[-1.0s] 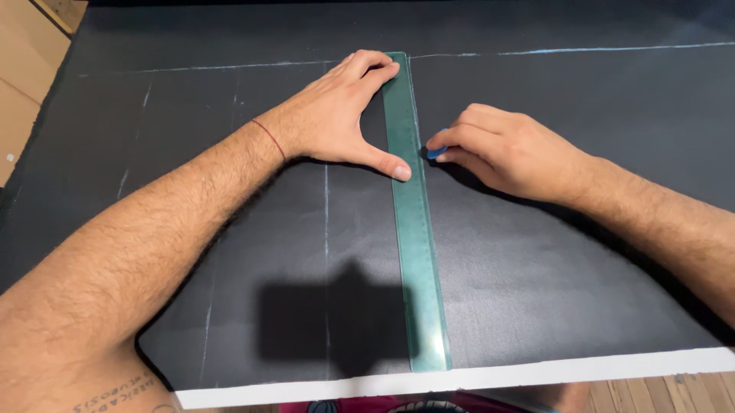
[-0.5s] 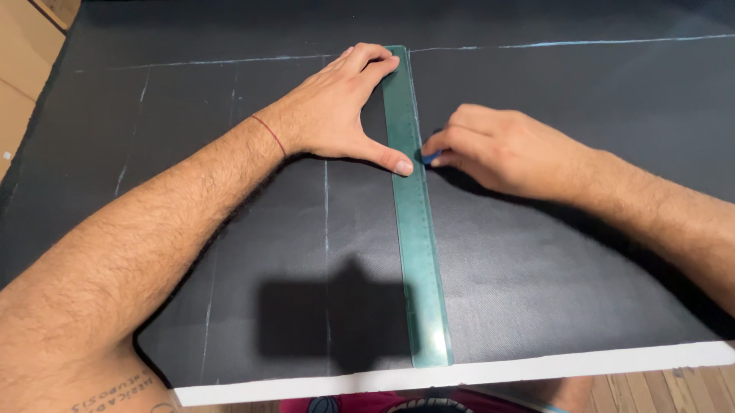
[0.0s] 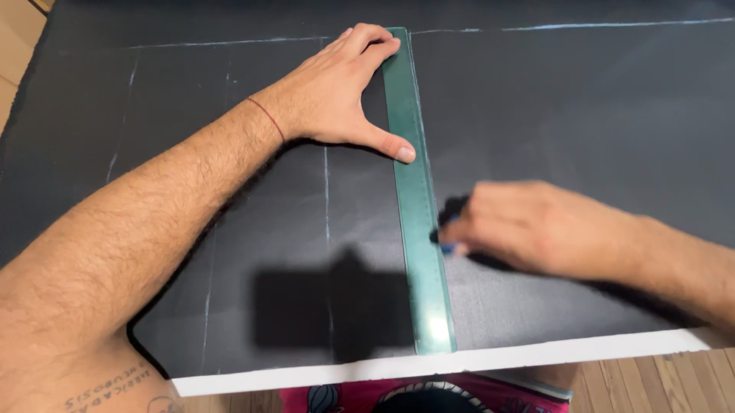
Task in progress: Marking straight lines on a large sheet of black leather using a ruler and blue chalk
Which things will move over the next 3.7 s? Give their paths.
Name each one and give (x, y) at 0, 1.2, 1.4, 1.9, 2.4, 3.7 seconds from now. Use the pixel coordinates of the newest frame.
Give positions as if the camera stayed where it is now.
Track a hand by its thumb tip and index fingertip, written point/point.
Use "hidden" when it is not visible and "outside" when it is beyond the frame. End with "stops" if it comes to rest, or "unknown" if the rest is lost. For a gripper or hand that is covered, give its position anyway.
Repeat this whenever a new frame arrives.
green plastic ruler: (415, 190) (413, 187) (413, 186) (413, 184) (411, 185) (395, 187)
blue tailor's chalk: (448, 245) (446, 221) (458, 272) (460, 294) (463, 328) (525, 212)
right hand: (460, 260)/(443, 237) (453, 230)/(442, 213) (470, 289)/(451, 279) (475, 313)/(454, 298) (482, 345)/(458, 333) (543, 215)/(524, 214)

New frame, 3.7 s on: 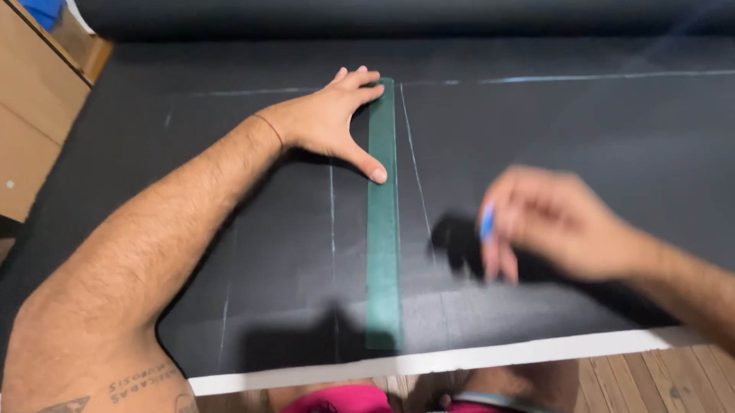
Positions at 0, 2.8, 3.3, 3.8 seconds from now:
green plastic ruler: (382, 211) (586, 302) (606, 306) (617, 286)
blue tailor's chalk: (487, 221) hidden outside outside
left hand: (380, 183)/(379, 87) (586, 404)/(551, 327) outside/(536, 328) (609, 371)/(556, 302)

